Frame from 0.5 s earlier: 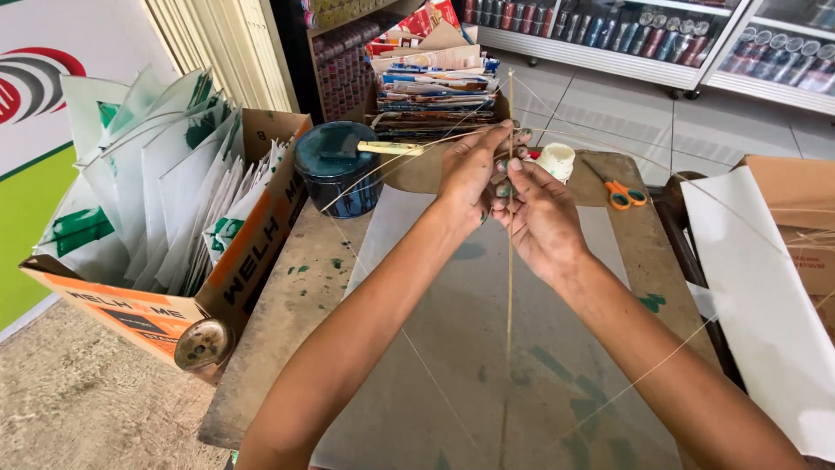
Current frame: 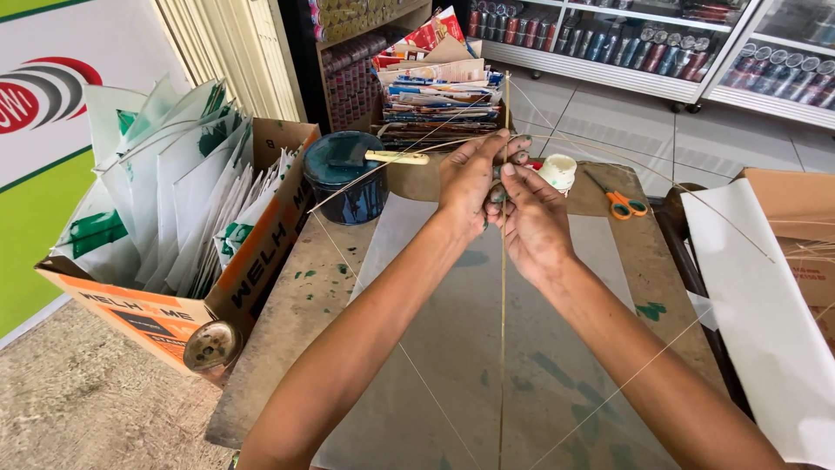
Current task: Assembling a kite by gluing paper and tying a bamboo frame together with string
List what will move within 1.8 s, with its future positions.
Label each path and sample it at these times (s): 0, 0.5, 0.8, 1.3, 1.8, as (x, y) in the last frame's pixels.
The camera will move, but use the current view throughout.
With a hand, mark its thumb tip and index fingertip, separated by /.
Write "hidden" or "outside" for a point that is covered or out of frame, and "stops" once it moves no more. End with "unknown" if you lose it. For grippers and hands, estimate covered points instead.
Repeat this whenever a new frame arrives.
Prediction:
left hand: (512, 128)/(515, 139) (505, 135)/(506, 145) (508, 139)/(511, 153) (508, 152)/(511, 165) (503, 141)/(507, 155)

